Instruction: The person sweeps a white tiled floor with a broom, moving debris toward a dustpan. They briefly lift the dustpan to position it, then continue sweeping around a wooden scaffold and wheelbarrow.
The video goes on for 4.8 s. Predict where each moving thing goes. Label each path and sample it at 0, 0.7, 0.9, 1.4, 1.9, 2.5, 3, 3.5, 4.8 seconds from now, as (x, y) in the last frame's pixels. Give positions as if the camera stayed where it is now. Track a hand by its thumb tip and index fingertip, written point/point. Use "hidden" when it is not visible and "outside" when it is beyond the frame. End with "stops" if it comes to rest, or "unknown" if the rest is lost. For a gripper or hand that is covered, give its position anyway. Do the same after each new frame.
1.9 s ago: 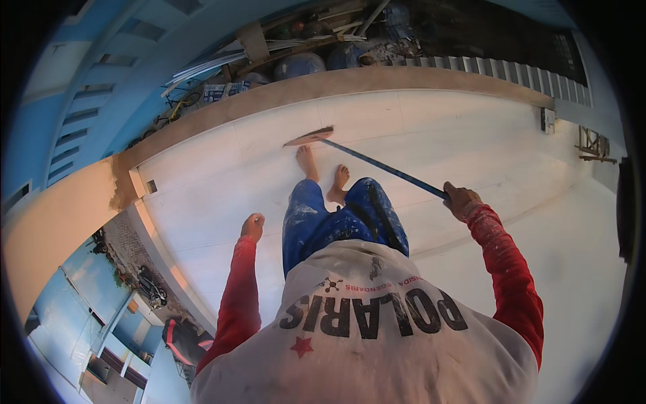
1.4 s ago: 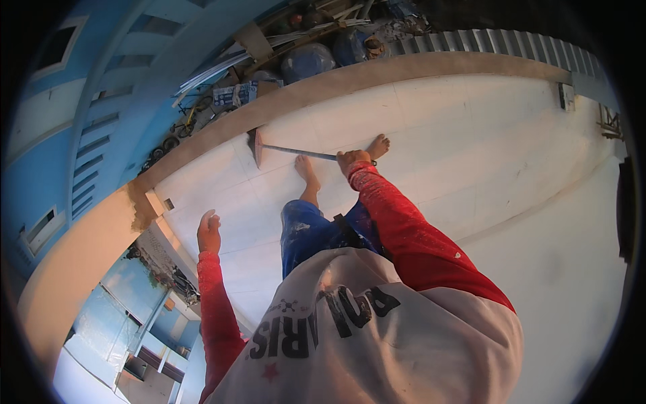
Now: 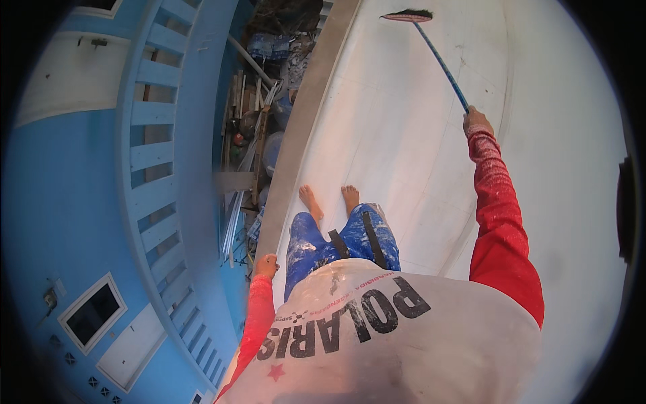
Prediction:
broom with blue handle and pink head: (436, 56) (345, 267) (350, 184) (399, 146) (359, 155) (371, 105) (409, 56) (382, 258) (449, 252)
left hand: (274, 257)/(275, 257) (248, 150)/(246, 153) (248, 130)/(245, 132) (236, 145)/(230, 145) (239, 185)/(232, 185) (234, 139)/(229, 141) (290, 80)/(286, 82) (312, 77)/(304, 75) (427, 92)/(421, 85)
right hand: (467, 114)/(470, 113) (351, 263)/(351, 264) (355, 178)/(354, 179) (368, 236)/(365, 234) (358, 232)/(361, 234) (358, 187)/(362, 187) (389, 100)/(388, 107) (362, 311)/(358, 317) (439, 232)/(438, 234)

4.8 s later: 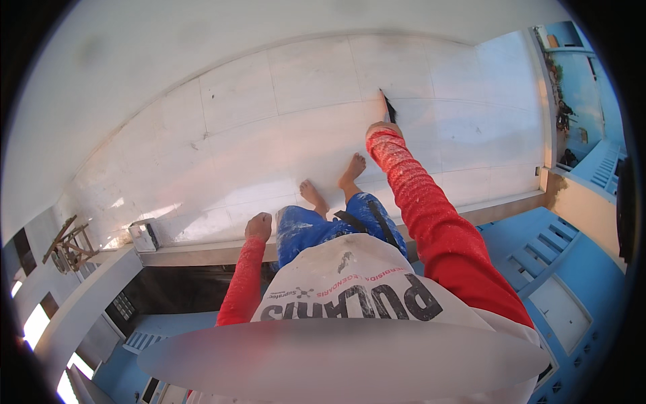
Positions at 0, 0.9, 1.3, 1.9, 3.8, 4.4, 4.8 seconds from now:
broom with blue handle and pink head: (387, 113) (469, 98) (324, 78) (494, 69) (312, 23) (360, 39) (363, 42)
left hand: (270, 214)/(267, 216) (279, 172)/(279, 174) (268, 125)/(269, 128) (295, 128)/(294, 135) (264, 121)/(268, 124) (342, 213)/(341, 217) (387, 155)/(388, 160)
right hand: (374, 143)/(375, 136) (481, 106)/(482, 107) (365, 97)/(366, 100) (514, 110)/(510, 111) (335, 13)/(340, 14) (433, 37)/(439, 39) (440, 31)/(446, 31)

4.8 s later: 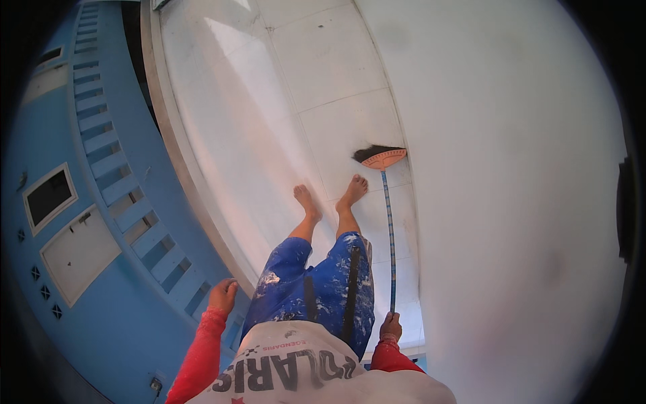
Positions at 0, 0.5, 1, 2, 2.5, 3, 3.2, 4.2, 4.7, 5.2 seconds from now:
broom with blue handle and pink head: (390, 222) (392, 221) (359, 89) (266, 32) (235, 233) (233, 24) outside outside (173, 105) outside
left hand: (233, 285)/(234, 281) (258, 294)/(257, 293) (294, 254)/(294, 255) (236, 289)/(237, 291) (265, 272)/(269, 274) (294, 281)/(299, 284) (293, 275)/(300, 277) (248, 206)/(260, 208) (168, 129)/(180, 130) (229, 164)/(246, 171)
right hand: (390, 313)/(392, 317) (390, 311)/(394, 315) (370, 164)/(375, 169) (308, 102)/(323, 108) (277, 205)/(291, 197) outside unknown

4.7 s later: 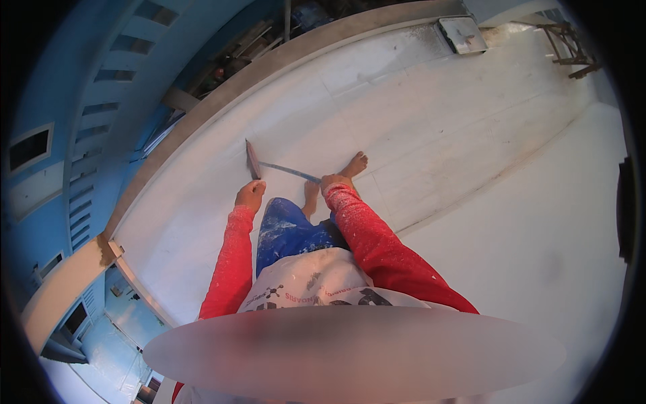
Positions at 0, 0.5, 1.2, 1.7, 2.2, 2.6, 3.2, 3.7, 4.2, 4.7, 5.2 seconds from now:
broom with blue handle and pink head: (283, 169) (436, 119) (352, 83) (389, 77) (405, 52) (446, 54) (469, 46) (469, 51) (451, 26) (512, 93) (483, 121)
left hand: (261, 182)/(262, 184) (255, 247)/(254, 252) (228, 159)/(230, 164) (253, 102)/(253, 108) (291, 76)/(287, 82) (273, 133)/(276, 137) (298, 80)/(295, 86) outside (363, 3)/(357, 6) (382, 13)/(372, 15) (423, 34)/(415, 34)
right hand: (323, 186)/(329, 186) (491, 166)/(494, 171) (414, 113)/(419, 119) (458, 119)/(462, 127) (455, 84)/(457, 91) (494, 96)/(494, 103) (501, 89)/(501, 98) (497, 91)/(498, 104) (476, 58)/(477, 69) (535, 135)/(535, 147) (488, 131)/(488, 137)

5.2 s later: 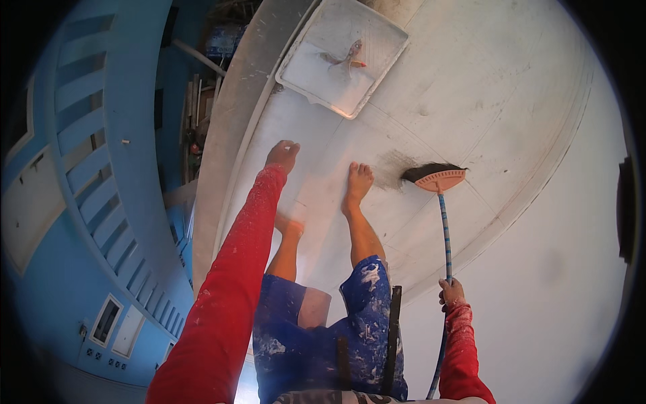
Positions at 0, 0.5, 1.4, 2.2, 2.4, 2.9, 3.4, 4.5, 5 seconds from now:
broom with blue handle and pink head: (447, 242) (437, 231) (464, 207) (400, 178) (367, 180) (437, 141) (411, 159) (438, 121) (366, 168)
white paint tray with a brush in it: (342, 56) (344, 70) (318, 179) (294, 228) (291, 231) (291, 231) (292, 221) stops
left hand: (298, 144)/(291, 144) (316, 94)/(310, 92) (302, 209)/(301, 206) (288, 252)/(288, 249) (284, 256)/(284, 253) (281, 258)/(280, 255) (278, 250)/(275, 247) (276, 259)/(273, 256) (274, 260)/(272, 256)
right hand: (440, 281)/(442, 286) (417, 285)/(416, 288) (466, 264)/(465, 269) (443, 197)/(433, 185) (388, 182)/(376, 171) (482, 184)/(486, 171) (452, 193)/(459, 178) (483, 174)/(496, 165) (409, 187)/(429, 177)

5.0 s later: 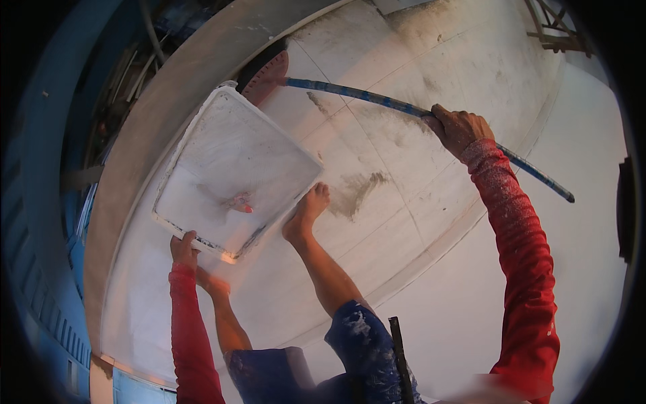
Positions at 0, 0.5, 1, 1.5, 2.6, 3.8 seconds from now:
broom with blue handle and pink head: (389, 102) (465, 155) (453, 209) (435, 70) (458, 191) (416, 273)
white paint tray with a brush in it: (237, 172) (232, 172) (235, 167) (227, 168) (218, 173) (205, 181)
left hand: (192, 230)/(189, 227) (191, 230)/(187, 227) (197, 227)/(192, 224) (196, 227)/(192, 225) (199, 219)/(197, 213) (209, 265)/(205, 255)
right hand: (433, 120)/(446, 119) (498, 204)/(503, 213) (484, 260)/(490, 265) (472, 104)/(486, 116) (483, 256)/(491, 258) (448, 310)/(458, 303)

